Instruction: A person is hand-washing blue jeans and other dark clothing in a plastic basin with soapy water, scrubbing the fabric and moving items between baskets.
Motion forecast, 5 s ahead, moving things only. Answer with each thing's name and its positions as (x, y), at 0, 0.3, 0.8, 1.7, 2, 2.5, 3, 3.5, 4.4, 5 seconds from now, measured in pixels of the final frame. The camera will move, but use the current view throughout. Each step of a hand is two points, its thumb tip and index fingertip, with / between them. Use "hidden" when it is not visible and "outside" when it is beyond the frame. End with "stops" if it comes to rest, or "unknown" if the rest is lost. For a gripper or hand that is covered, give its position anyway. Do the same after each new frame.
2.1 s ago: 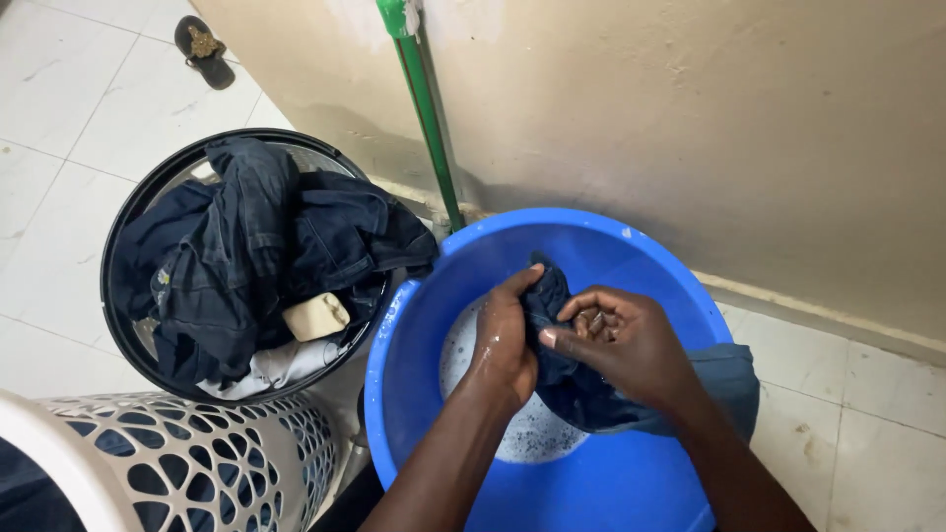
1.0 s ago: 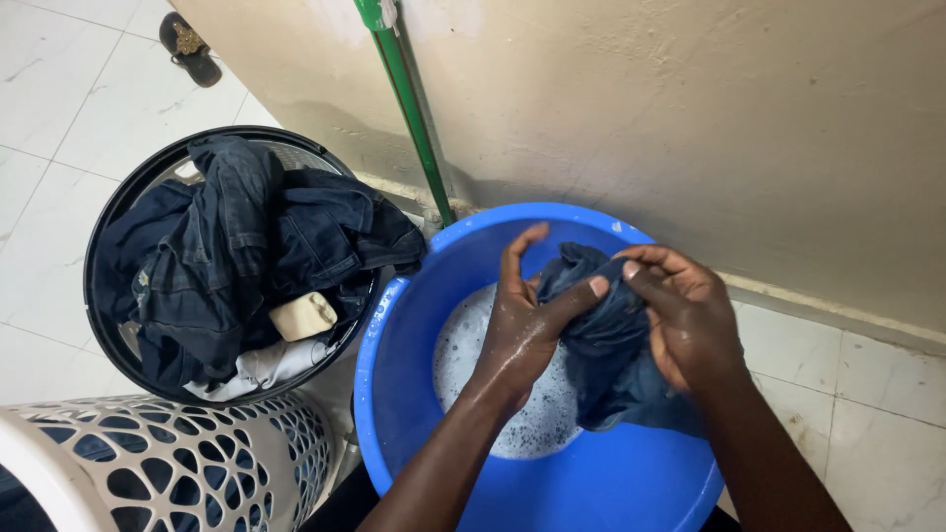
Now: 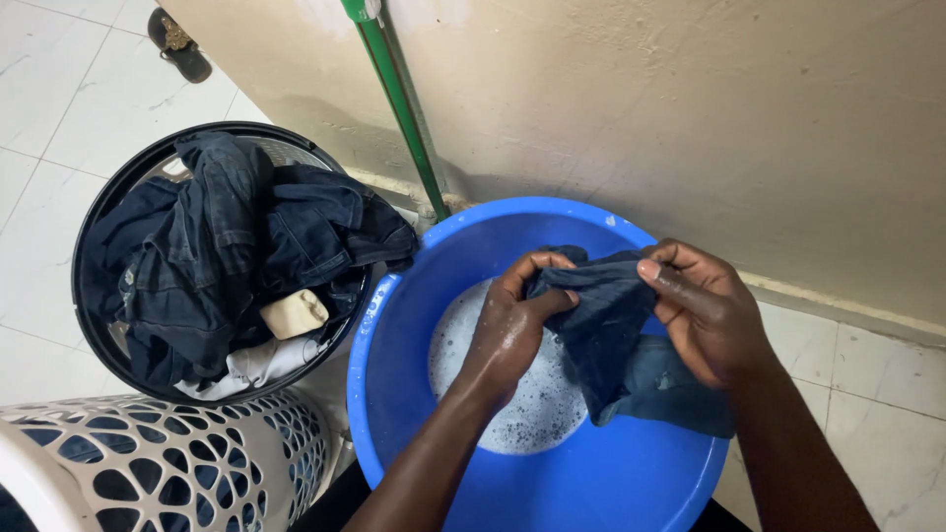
blue denim jeans: (628, 352) (627, 344) (672, 392) (609, 364) (596, 357) (562, 352) (542, 352) (649, 297) (645, 407) (670, 361)
left hand: (573, 290)/(576, 267) (584, 303)/(578, 263) (571, 309)/(596, 344) (525, 283)/(533, 287) (520, 292)/(522, 265) (419, 230)/(430, 236) (379, 204)/(375, 239) (594, 327)/(574, 256) (633, 399)/(645, 367) (584, 348)/(552, 347)
right hand: (642, 261)/(643, 266) (634, 232)/(639, 260) (571, 279)/(589, 319) (563, 292)/(555, 286) (578, 305)/(572, 285) (589, 404)/(592, 351) (611, 404)/(600, 384) (712, 208)/(682, 240) (556, 306)/(580, 286) (546, 284)/(576, 246)

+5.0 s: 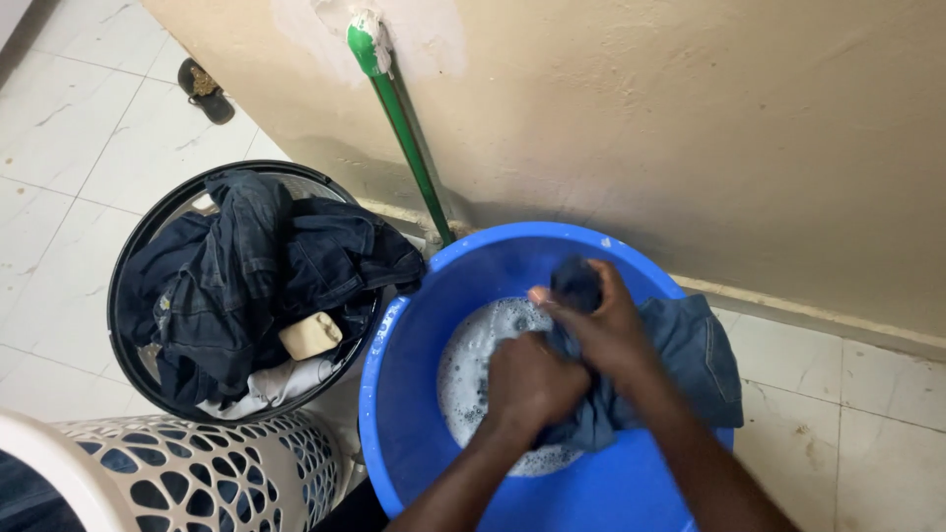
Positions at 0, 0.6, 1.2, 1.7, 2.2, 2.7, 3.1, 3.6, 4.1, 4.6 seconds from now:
blue denim jeans: (658, 372) (596, 342) (571, 267) (557, 258) (576, 281) (519, 274) (563, 263) (570, 245) (554, 250) (368, 229)
left hand: (576, 362)/(549, 363) (537, 302)/(513, 299) (581, 303)/(554, 293) (537, 296)/(522, 267) (550, 298)/(509, 215) (468, 256)/(468, 261) (472, 275)/(462, 276) (476, 281)/(456, 290) (502, 255)/(509, 254) (340, 199)/(362, 201)
right hand: (541, 304)/(568, 268) (721, 304)/(722, 301) (561, 296)/(558, 287) (631, 253)/(626, 243) (634, 269)/(614, 257) (656, 246)/(665, 222) (688, 254)/(683, 220) (696, 260)/(696, 202) (628, 281)/(667, 200) (431, 314)/(379, 202)

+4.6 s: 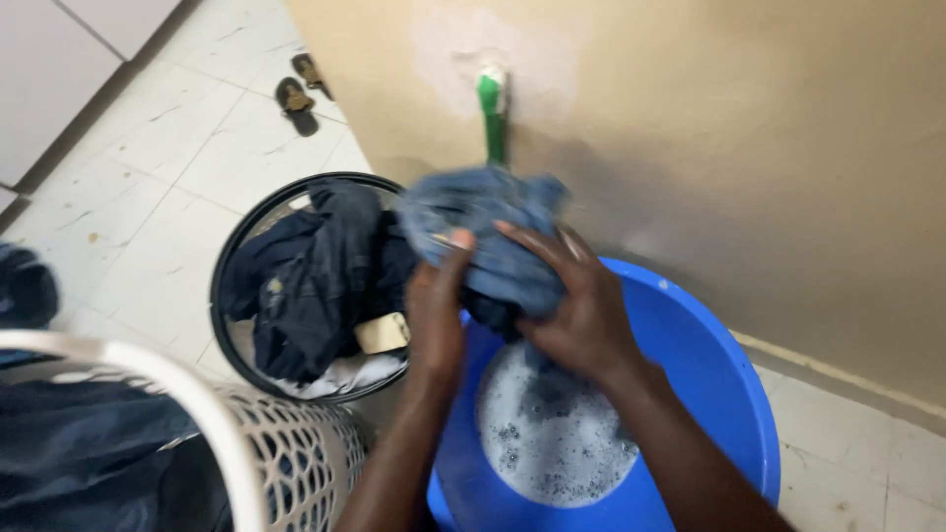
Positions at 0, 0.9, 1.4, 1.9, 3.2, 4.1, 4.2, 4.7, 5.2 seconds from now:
blue denim jeans: (488, 244) (300, 242) stops
dark charcoal denim garment: hidden outside outside (162, 523) outside hidden hidden hidden outside
left hand: (485, 217)/(477, 220) (190, 382)/(168, 321) outside/(160, 525) outside outside unknown
right hand: (520, 326)/(500, 223) (274, 318)/(253, 283) outside/(107, 494) (215, 516)/(217, 495) outside unknown

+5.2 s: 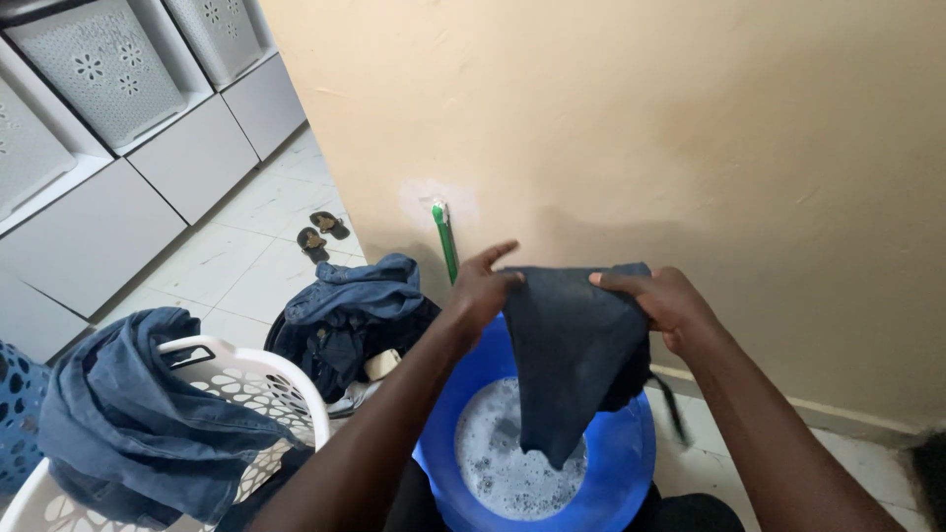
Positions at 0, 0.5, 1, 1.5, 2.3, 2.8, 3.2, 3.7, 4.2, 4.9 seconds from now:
dark charcoal denim garment: (573, 347) (557, 386) (531, 407) (530, 442) (539, 437) (534, 438) (521, 413) (521, 372) (512, 394) (521, 379)
left hand: (519, 281)/(514, 242) (512, 361)/(526, 348) (519, 405)/(520, 382) (516, 448)/(514, 403) (523, 432)/(525, 391) (523, 463)/(519, 434) (532, 414)/(521, 409) (523, 375)/(527, 375) (549, 375)/(555, 389) (551, 384)/(554, 402)
right hand: (598, 277)/(614, 285) (584, 377)/(586, 377) (542, 409)/(544, 373) (514, 440)/(521, 403) (540, 484)/(541, 472) (546, 458)/(573, 438) (553, 449)/(559, 445) (510, 378)/(518, 374) (557, 391)/(543, 400) (545, 377)/(543, 379)

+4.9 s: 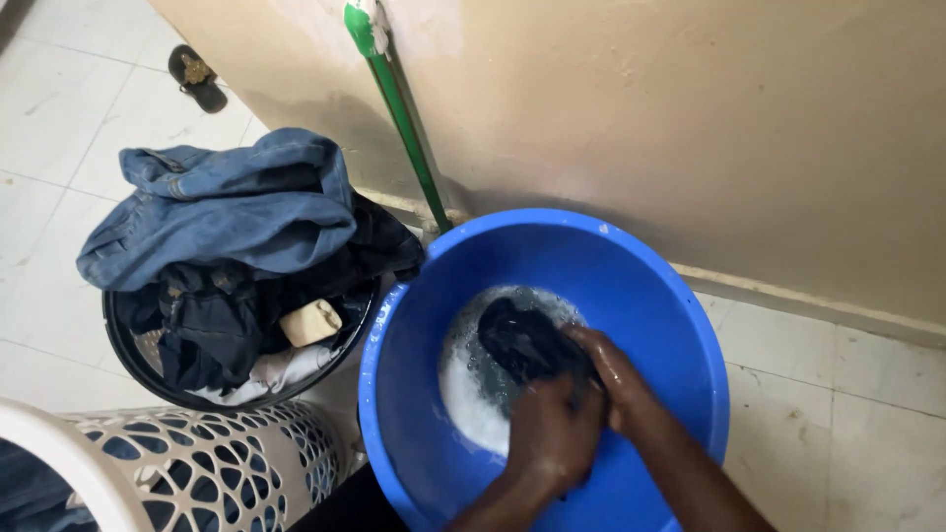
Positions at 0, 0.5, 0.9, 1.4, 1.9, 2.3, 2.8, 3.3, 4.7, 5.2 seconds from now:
dark charcoal denim garment: (532, 343) (519, 362) (559, 350) (569, 381) (574, 355) (549, 330) (555, 351) (565, 359) (531, 367) (479, 374)
left hand: (594, 385)/(593, 404) (512, 367)/(511, 350) (557, 366)/(531, 320) (555, 306)/(566, 310) (549, 311)/(555, 305) (491, 289)/(503, 280) (544, 309)/(556, 318) (597, 357)/(574, 337) (544, 321)/(538, 335) (424, 294)/(418, 333)
right hand: (568, 331)/(563, 329) (560, 353)/(546, 337) (608, 340)/(595, 312) (560, 296)/(575, 314) (577, 307)/(568, 298) (611, 308)/(605, 301) (570, 342)/(564, 339) (555, 319)/(542, 304) (533, 322)/(543, 334) (499, 264)/(495, 268)

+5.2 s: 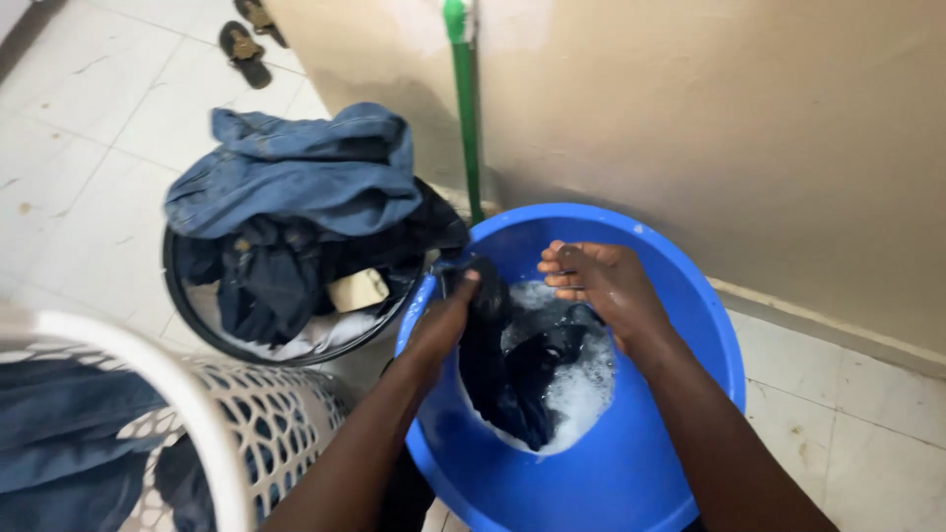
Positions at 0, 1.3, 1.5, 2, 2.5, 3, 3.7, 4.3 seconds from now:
dark charcoal denim garment: (520, 352) (486, 394) (496, 380) (559, 330) (541, 354) (528, 370) (601, 376) (592, 340)
cream soap bar: (358, 290) (426, 267) (438, 262) (608, 344) (565, 321) (552, 313) (657, 359) (662, 335)
left hand: (479, 270)/(461, 311) (451, 255)/(452, 278) (475, 257)/(471, 279) (550, 296)/(546, 293) (532, 341)/(534, 305) (524, 322)/(509, 323) (602, 357)/(599, 417) (615, 333)/(633, 356)
right hand: (555, 248)/(546, 253) (368, 306)/(371, 304) (443, 295)/(428, 238) (598, 303)/(602, 297) (552, 323)/(563, 308) (543, 320)/(554, 306) (625, 346)/(646, 346) (636, 308)/(635, 338)

